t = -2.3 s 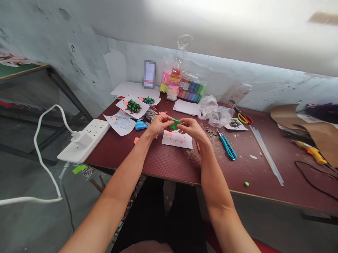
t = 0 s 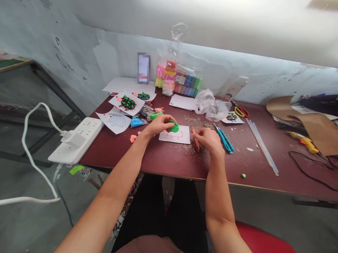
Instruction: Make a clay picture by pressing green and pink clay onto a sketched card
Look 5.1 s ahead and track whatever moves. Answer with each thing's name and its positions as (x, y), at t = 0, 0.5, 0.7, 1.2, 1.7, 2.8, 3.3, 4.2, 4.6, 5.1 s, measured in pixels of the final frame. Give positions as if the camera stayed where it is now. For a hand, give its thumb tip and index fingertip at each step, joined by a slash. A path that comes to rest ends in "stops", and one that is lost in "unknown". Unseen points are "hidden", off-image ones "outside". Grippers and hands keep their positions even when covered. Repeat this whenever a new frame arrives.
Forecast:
orange marker pen: (196, 139) (195, 129) (193, 128) (191, 129) (192, 129) (199, 128) hidden hidden hidden hidden
left hand: (174, 125)/(176, 124) (175, 128)/(177, 128) (175, 131)/(177, 130) (175, 131)/(177, 130) (174, 131)/(177, 131) (176, 128)/(177, 127) (177, 123)/(174, 124) (179, 123)/(173, 122) (178, 118)/(173, 123) (180, 125)/(174, 123)
right hand: (193, 134)/(197, 139) (193, 126)/(196, 127) (191, 127)/(192, 127) (190, 128)/(191, 129) (190, 128)/(192, 129) (197, 125)/(197, 128) (193, 127)/(195, 129) (174, 118)/(174, 122) stops

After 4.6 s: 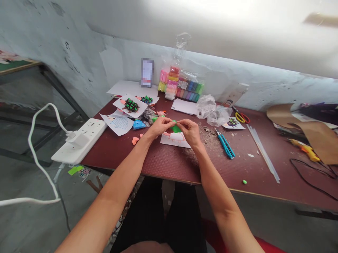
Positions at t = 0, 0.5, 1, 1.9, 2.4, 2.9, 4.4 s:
left hand: (180, 122)/(175, 127) (181, 129)/(176, 127) (181, 131)/(176, 130) (181, 131)/(178, 127) (178, 129)/(175, 126) (179, 129)/(175, 128) (179, 135)/(174, 135)
right hand: (176, 123)/(175, 126) (177, 121)/(177, 125) (177, 121)/(178, 125) (174, 124)/(177, 126) (176, 131)/(179, 124) (176, 128)/(179, 127) (172, 128)/(174, 128)

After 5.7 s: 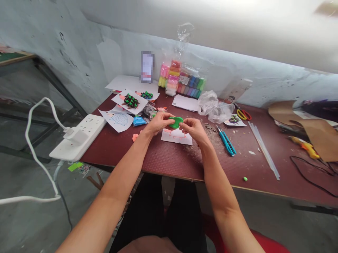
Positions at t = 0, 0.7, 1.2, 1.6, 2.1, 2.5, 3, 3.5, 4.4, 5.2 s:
flattened green clay piece: (176, 123) (176, 125) (177, 128) (179, 128) (179, 132) (178, 132) (180, 129) (177, 130) stops
left hand: (178, 121)/(177, 120) (182, 122)/(176, 124) (181, 124)/(178, 125) (177, 125)/(177, 125) (174, 127)/(176, 126) (169, 123)/(172, 122) (165, 124)/(171, 124) (166, 125)/(171, 123) (168, 127)/(174, 127) (169, 128)/(174, 128)
right hand: (177, 123)/(181, 126) (176, 127)/(180, 128) (178, 124)/(180, 126) (180, 127)/(182, 129) (182, 128)/(182, 131) (181, 128)/(180, 130) (183, 125)/(183, 127) (182, 126)/(180, 128) (179, 128)/(179, 127) (173, 134)/(172, 137)

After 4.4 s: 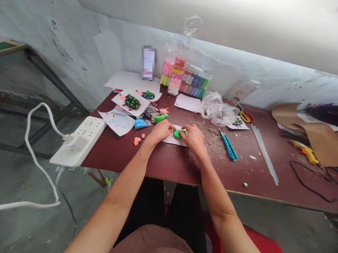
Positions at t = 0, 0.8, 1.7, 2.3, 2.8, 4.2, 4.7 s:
left hand: (169, 130)/(176, 129) (171, 130)/(176, 130) (171, 130)/(177, 129) (172, 131)/(176, 129) (171, 131)/(173, 130) (168, 135)/(172, 138) (168, 135)/(172, 138)
right hand: (181, 131)/(181, 129) (175, 137)/(173, 140) (173, 139)/(172, 140) (176, 136)/(176, 138) (178, 135)/(175, 135) (180, 134)/(174, 131) (182, 134)/(174, 132)

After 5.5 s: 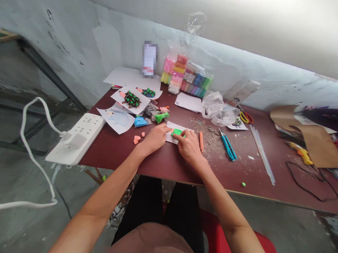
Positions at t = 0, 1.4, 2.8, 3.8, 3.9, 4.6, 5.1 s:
left hand: (165, 132)/(173, 132) (172, 135)/(178, 139) (174, 136)/(180, 138) (172, 137)/(178, 129) (172, 137)/(177, 130) (173, 137)/(178, 133) (172, 137)/(180, 133)
right hand: (180, 139)/(171, 136) (178, 137)/(179, 137) (189, 134)/(183, 133) (187, 137)/(179, 131) (188, 136)/(180, 129) (191, 137)/(182, 131) (190, 138)/(181, 134)

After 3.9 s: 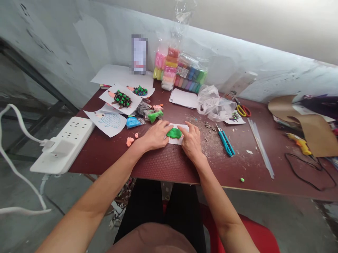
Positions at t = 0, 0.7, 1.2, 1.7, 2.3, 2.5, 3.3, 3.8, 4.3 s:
left hand: (167, 136)/(173, 128) (168, 136)/(174, 131) (168, 136)/(176, 131) (168, 135)/(176, 131) (169, 135)/(176, 131) (169, 135)/(176, 131) (169, 135)/(178, 130) (166, 135)/(177, 136) (166, 135)/(178, 135)
right hand: (184, 134)/(176, 127) (187, 135)/(178, 129) (186, 135)/(177, 132) (186, 139)/(177, 134) (188, 138)/(178, 131) (188, 139)/(178, 132) (188, 140)/(179, 138) (178, 136)/(179, 137) (178, 132)/(183, 132)

